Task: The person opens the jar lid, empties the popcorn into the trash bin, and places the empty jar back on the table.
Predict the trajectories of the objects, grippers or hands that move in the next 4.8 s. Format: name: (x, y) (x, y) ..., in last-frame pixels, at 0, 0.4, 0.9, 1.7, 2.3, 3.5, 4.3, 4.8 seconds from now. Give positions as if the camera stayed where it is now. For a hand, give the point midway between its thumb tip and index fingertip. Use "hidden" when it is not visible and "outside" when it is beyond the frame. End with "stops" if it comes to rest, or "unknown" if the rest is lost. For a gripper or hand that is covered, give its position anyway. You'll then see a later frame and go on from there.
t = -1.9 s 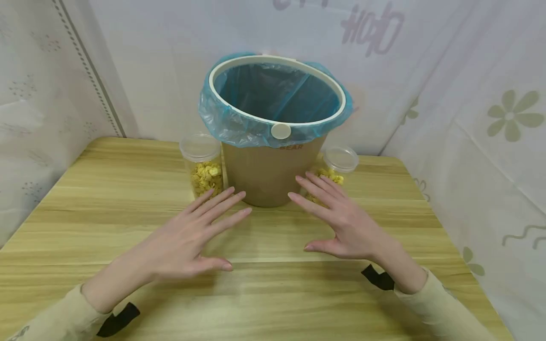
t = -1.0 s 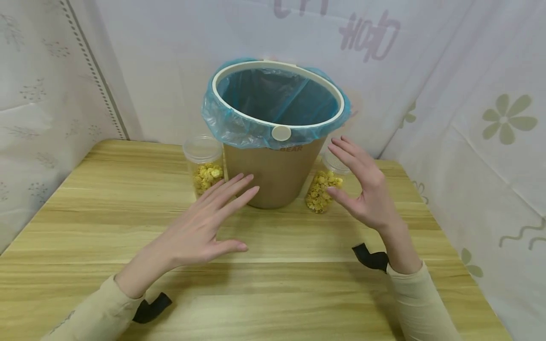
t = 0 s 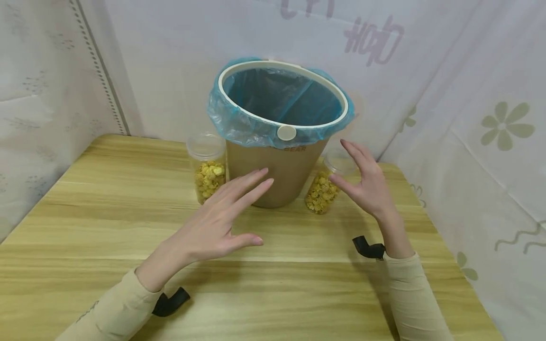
clear plastic jar: (328, 185) (328, 185) (329, 187) (325, 195) (302, 204) (284, 207) (273, 200) (271, 201)
clear round jar lid: (340, 162) (340, 162) (341, 165) (347, 170) (334, 181) (314, 195) (310, 190) (309, 191)
left hand: (260, 210) (262, 211) (267, 216) (280, 201) (284, 206) (279, 207) (275, 206) (274, 207)
right hand: (329, 159) (328, 161) (328, 162) (328, 168) (313, 179) (291, 193) (300, 186) (299, 190)

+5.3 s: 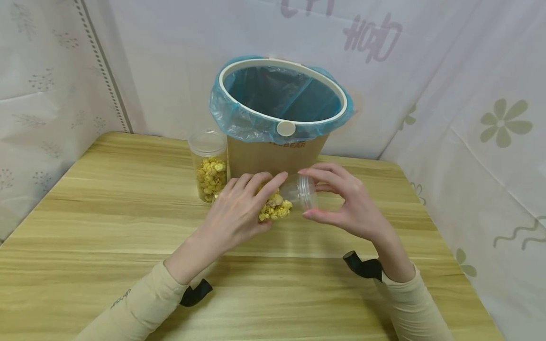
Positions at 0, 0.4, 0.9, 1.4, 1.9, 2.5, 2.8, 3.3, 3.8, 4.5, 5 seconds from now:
clear round jar lid: (307, 192) (308, 196) (304, 189) (306, 190) (305, 191) (306, 193) (308, 194) (314, 193) (320, 187) (333, 176) (335, 178)
right hand: (296, 196) (299, 201) (299, 185) (298, 184) (298, 194) (300, 201) (301, 203) (307, 199) (315, 188) (326, 177) (326, 177)

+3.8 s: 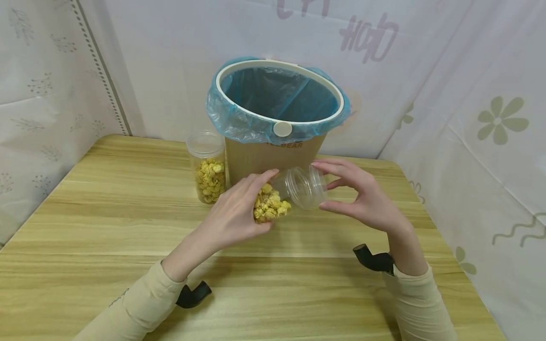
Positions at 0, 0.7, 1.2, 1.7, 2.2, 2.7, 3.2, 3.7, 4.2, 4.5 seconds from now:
clear plastic jar: (271, 197) (272, 195) (271, 194) (271, 193) (272, 194) (272, 194) (271, 193) (269, 192) (268, 188) (267, 186)
clear round jar lid: (317, 187) (330, 176) (332, 178) (332, 185) (334, 194) (333, 199) (329, 199) (334, 202) stops
left hand: (267, 198) (265, 194) (265, 194) (264, 194) (264, 194) (265, 194) (264, 194) (262, 192) (260, 189) (259, 186)
right hand: (313, 188) (323, 177) (324, 177) (322, 185) (324, 193) (323, 199) (322, 201) (324, 183) (331, 156) (337, 137)

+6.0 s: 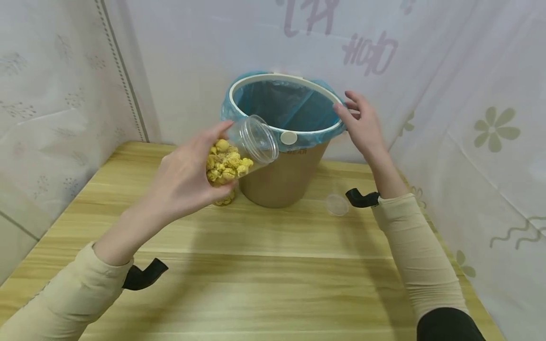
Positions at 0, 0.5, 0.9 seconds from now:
clear plastic jar: (235, 154) (225, 126) (226, 104)
left hand: (224, 154) (212, 124) (214, 102)
right hand: (335, 95) (331, 100) (328, 104)

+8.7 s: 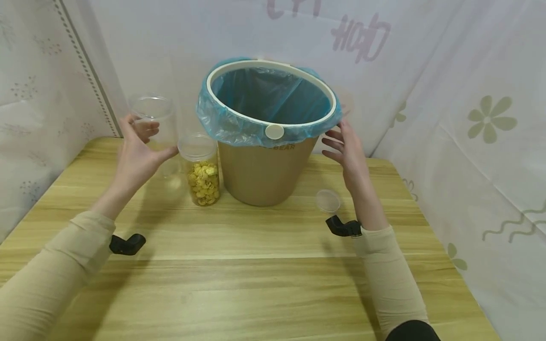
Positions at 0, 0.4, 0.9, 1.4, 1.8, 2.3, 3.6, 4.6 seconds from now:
clear plastic jar: (157, 135) (159, 144) (164, 153) (167, 157) stops
left hand: (154, 129) (158, 138) (159, 147) (155, 147) (149, 149) (137, 153) (187, 166) (195, 172)
right hand: (331, 117) (335, 126) (337, 133) (339, 133) (339, 132) stops

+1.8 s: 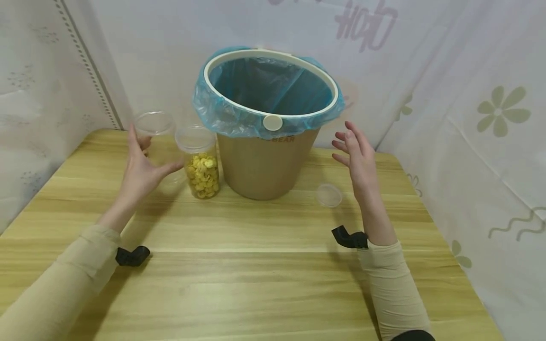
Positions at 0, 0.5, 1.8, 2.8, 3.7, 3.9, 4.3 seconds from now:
lidded clear jar of popcorn: (200, 163) (200, 163) (200, 163) (200, 165) (221, 180) (237, 186) (250, 189)
left hand: (147, 141) (134, 146) (185, 159) (193, 165) (215, 186) (228, 192) (239, 192)
right hand: (341, 125) (341, 124) (346, 122) (344, 122) (333, 131) (322, 138) (308, 148)

